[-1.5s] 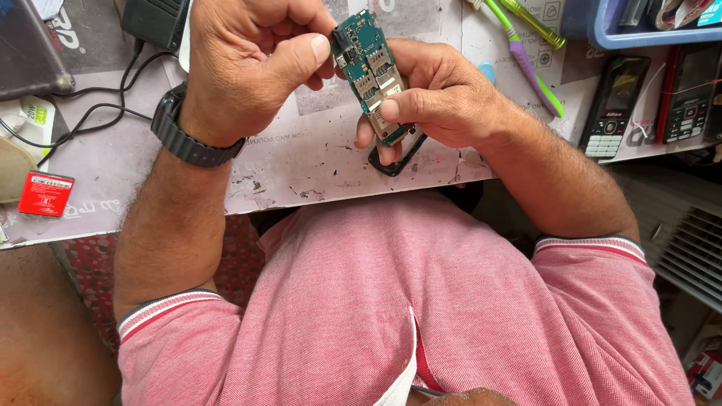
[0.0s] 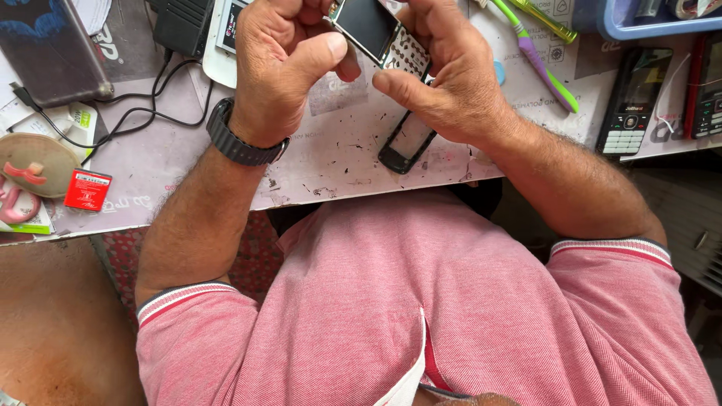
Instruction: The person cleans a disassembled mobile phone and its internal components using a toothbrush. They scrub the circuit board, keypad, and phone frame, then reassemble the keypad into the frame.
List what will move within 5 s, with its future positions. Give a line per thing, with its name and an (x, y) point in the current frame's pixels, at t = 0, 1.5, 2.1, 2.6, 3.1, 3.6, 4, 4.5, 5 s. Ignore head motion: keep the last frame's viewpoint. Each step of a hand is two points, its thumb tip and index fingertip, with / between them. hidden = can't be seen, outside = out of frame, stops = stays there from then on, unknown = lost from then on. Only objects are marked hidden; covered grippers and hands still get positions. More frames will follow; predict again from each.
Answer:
phone circuit board with screen and keypad contacts: (381, 36) (366, 41) (366, 45) (365, 49) (365, 51) (365, 52) (366, 54) (366, 57) (364, 63)
left hand: (338, 38)/(344, 19) (352, 39)/(342, 28) (354, 40)/(338, 37) (352, 47)/(336, 42) (353, 47)/(337, 46) (351, 48)/(337, 46) (349, 43)/(340, 43) (347, 46)/(339, 49) (336, 54)/(334, 49)
right hand: (377, 85)/(386, 15) (396, 77)/(366, 36) (395, 79)/(368, 38) (395, 83)/(366, 45) (394, 85)/(366, 44) (394, 88)/(368, 47) (395, 89)/(368, 48) (396, 86)/(365, 52) (394, 87)/(363, 52)

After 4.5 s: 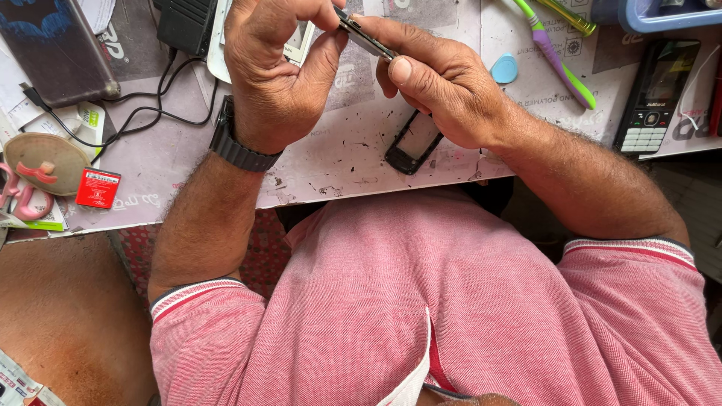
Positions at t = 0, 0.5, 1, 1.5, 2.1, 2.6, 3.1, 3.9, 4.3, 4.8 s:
phone circuit board with screen and keypad contacts: (367, 36) (365, 43) (361, 48) (391, 31) (376, 28) (379, 23) (352, 14) stops
left hand: (344, 23)/(334, 28) (333, 32)/(329, 29) (324, 43)/(327, 32) (335, 30)/(333, 11) (330, 4)/(333, 12) (356, 27)/(356, 20) (342, 27)/outside (336, 31)/(337, 5) (338, 31)/(336, 8) (345, 48)/outside
right hand: (401, 70)/(367, 28) (399, 71)/(364, 29) (398, 77)/(360, 39) (437, 14)/(374, 19) (411, 30)/(376, 35) (417, 18)/(387, 42) (393, 60)/(368, 50) (386, 67)/(366, 44) (385, 69)/(366, 44) (381, 71)/(366, 48)

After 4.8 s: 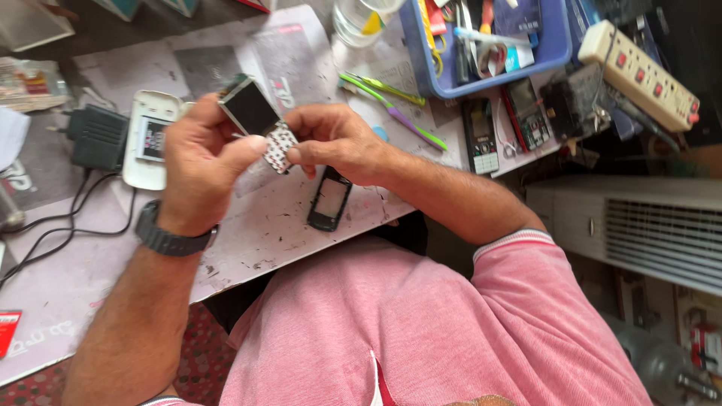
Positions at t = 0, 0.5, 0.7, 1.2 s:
phone circuit board with screen and keypad contacts: (261, 123) (249, 129) (233, 133) (226, 142)
left hand: (259, 144)/(255, 108) (274, 154)/(283, 109) (257, 150)/(276, 111) (257, 165)/(268, 122)
right hand: (291, 156)/(276, 143) (277, 167)/(266, 154) (279, 171)/(261, 153) (280, 146)/(285, 104)

